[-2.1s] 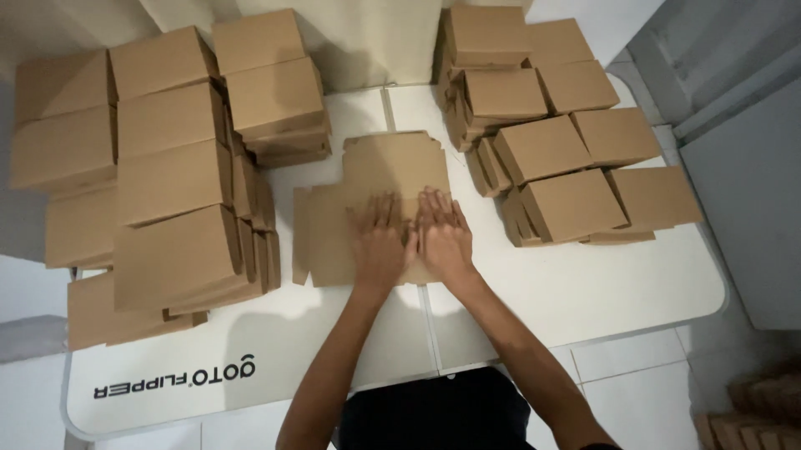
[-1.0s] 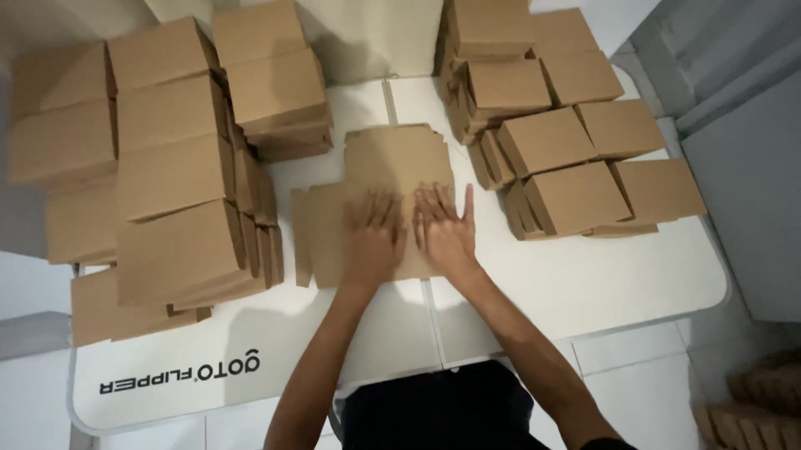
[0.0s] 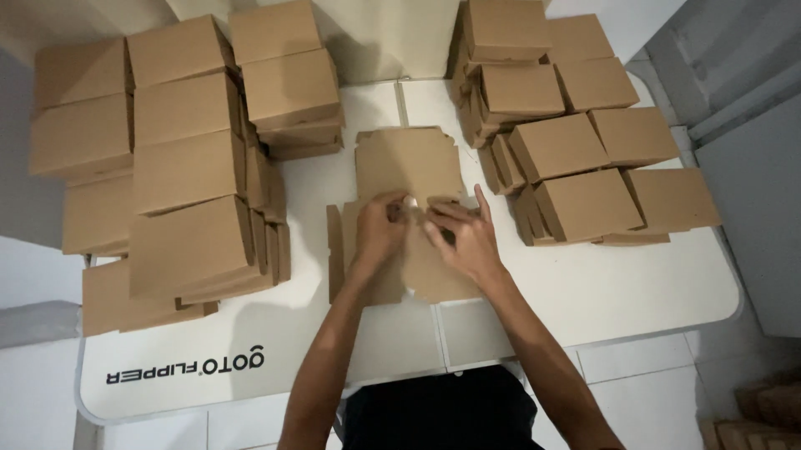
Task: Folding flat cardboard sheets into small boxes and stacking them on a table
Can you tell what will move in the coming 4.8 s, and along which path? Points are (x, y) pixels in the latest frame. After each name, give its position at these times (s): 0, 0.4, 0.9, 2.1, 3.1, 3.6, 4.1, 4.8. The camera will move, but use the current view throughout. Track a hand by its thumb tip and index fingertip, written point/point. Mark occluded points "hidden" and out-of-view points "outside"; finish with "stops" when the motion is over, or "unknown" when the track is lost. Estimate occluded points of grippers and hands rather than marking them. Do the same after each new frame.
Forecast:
flat die-cut brown cardboard sheet: (408, 250) (413, 251) (414, 253) (413, 252) (413, 251) (414, 251) (424, 252) (445, 249)
left hand: (410, 216)/(411, 191) (408, 213)/(417, 206) (413, 246)/(415, 216) (416, 243)/(410, 212) (415, 248)/(404, 214) (415, 248)/(402, 214) (391, 226)/(389, 200) (388, 216)/(402, 196)
right hand: (424, 224)/(426, 217) (420, 219)/(419, 212) (419, 239)/(413, 217) (421, 244)/(411, 218) (424, 241)/(414, 215) (426, 238)/(421, 215) (426, 225)/(419, 213) (415, 214)/(409, 194)

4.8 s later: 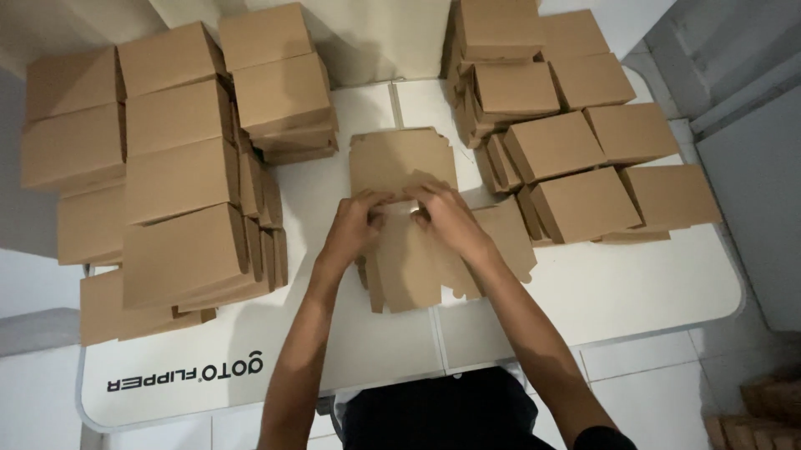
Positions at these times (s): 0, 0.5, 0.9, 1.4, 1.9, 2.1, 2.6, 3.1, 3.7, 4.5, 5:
left hand: (383, 218)/(396, 197) (379, 221)/(387, 202) (389, 234)/(391, 224) (400, 248)/(395, 214) (407, 254)/(387, 217) (407, 251)/(403, 214) (407, 253)/(390, 215) (405, 255)/(382, 219) (407, 255)/(397, 217) (403, 256)/(380, 217) (404, 256)/(388, 215)
right hand: (410, 215)/(403, 195) (410, 217)/(406, 207) (404, 228)/(406, 222) (404, 241)/(396, 218) (413, 240)/(408, 215) (409, 239)/(403, 218) (409, 238)/(399, 214) (407, 237)/(399, 217) (405, 238)/(400, 214) (405, 236)/(403, 213) (403, 239)/(393, 215)

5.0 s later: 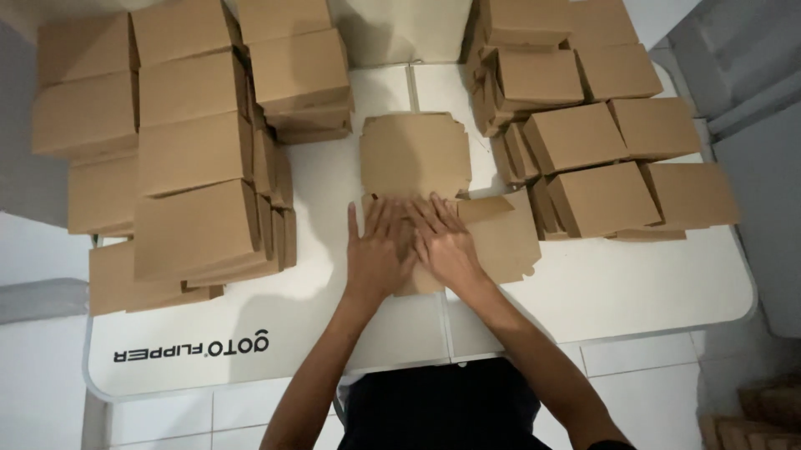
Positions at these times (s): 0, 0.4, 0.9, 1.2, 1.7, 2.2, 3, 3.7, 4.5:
flat die-cut brown cardboard sheet: (449, 243) (450, 247) (447, 249) (448, 252) (442, 253) (446, 255) (447, 253) (452, 255) (429, 212)
left hand: (416, 246)/(402, 204) (380, 237)/(355, 197) (374, 203)/(378, 179) (375, 207)/(378, 193) (379, 239)/(380, 208) (387, 238)/(365, 197) (390, 238)/(381, 202) (376, 249)/(361, 225) (481, 139)/(457, 134)
right hand: (416, 229)/(407, 204) (413, 223)/(411, 207) (406, 199)/(406, 202) (388, 211)/(382, 198) (387, 244)/(384, 211) (395, 234)/(386, 200) (394, 237)/(384, 206) (422, 194)/(423, 188) (500, 179)/(495, 169)

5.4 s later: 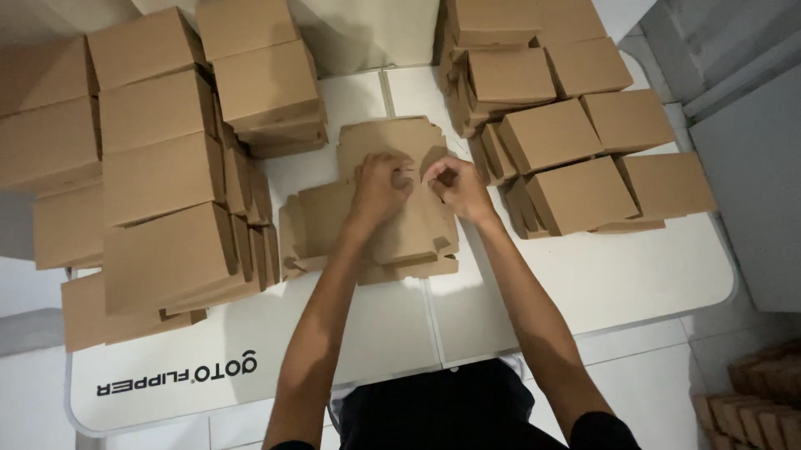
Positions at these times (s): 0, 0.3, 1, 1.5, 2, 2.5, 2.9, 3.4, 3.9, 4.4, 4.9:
flat die-cut brown cardboard sheet: (370, 220) (365, 224) (369, 224) (371, 221) (374, 223) (377, 226) (380, 234) stops
left hand: (411, 184)/(411, 162) (418, 189)/(424, 176) (424, 212)/(420, 183) (424, 216)/(423, 189) (425, 216)/(392, 188) (393, 194)/(391, 162) (397, 196)/(405, 177) (397, 201)/(402, 203) (411, 233)/(404, 203) (418, 226)/(402, 196) (424, 233)/(417, 199)
right hand: (431, 184)/(425, 172) (435, 187)/(426, 185) (433, 210)/(434, 183) (431, 211)/(434, 185) (434, 212)/(438, 186) (450, 185)/(441, 179) (424, 192)/(415, 172) (424, 200)/(423, 199) (414, 217)/(414, 199) (422, 218)/(418, 195) (424, 217)/(417, 193)

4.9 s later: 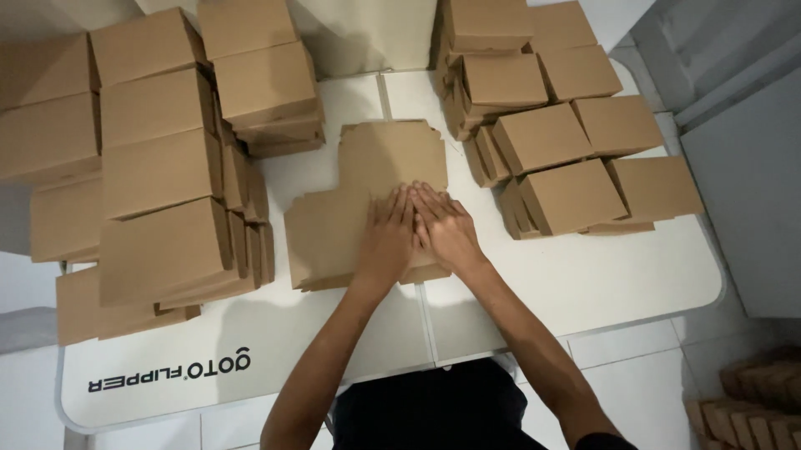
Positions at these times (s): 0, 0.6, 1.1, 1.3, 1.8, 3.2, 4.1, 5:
flat die-cut brown cardboard sheet: (374, 234) (374, 237) (375, 237) (375, 236) (374, 235) (402, 221) stops
left hand: (417, 231)/(411, 198) (415, 235)/(407, 201) (415, 235)/(407, 201) (411, 235)/(385, 204) (410, 231)/(389, 205) (398, 192)/(390, 160) (395, 191)/(401, 185) (407, 224)/(395, 195)
right hand: (417, 215)/(411, 192) (415, 219)/(409, 196) (413, 219)/(409, 198) (419, 215)/(418, 191) (416, 215)/(416, 194) (441, 182)/(427, 177) (410, 197)/(412, 195) (414, 212)/(404, 186)

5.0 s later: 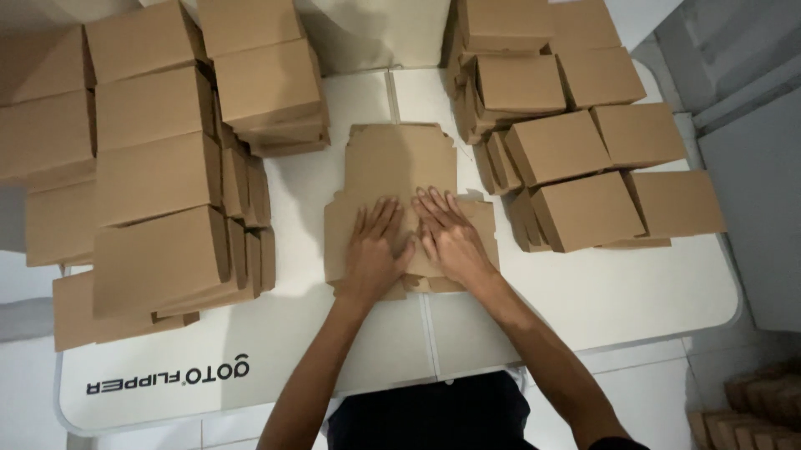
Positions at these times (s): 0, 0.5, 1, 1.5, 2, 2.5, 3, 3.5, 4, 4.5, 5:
left hand: (413, 239)/(402, 208) (413, 238)/(409, 206) (414, 237)/(399, 210) (414, 239)/(402, 209) (414, 237)/(401, 207) (378, 231)/(369, 194) (361, 212)/(368, 188) (353, 220)/(365, 202) (365, 231)/(367, 226) (380, 265)/(371, 226) (383, 266)/(358, 230)
right hand: (422, 228)/(412, 200) (417, 229)/(411, 206) (423, 222)/(418, 202) (421, 223)/(414, 206) (420, 224)/(412, 204) (410, 212)/(400, 207) (390, 214)/(386, 167) (384, 218)/(368, 198) (389, 228)/(374, 216) (382, 258)/(372, 226) (395, 250)/(392, 218)

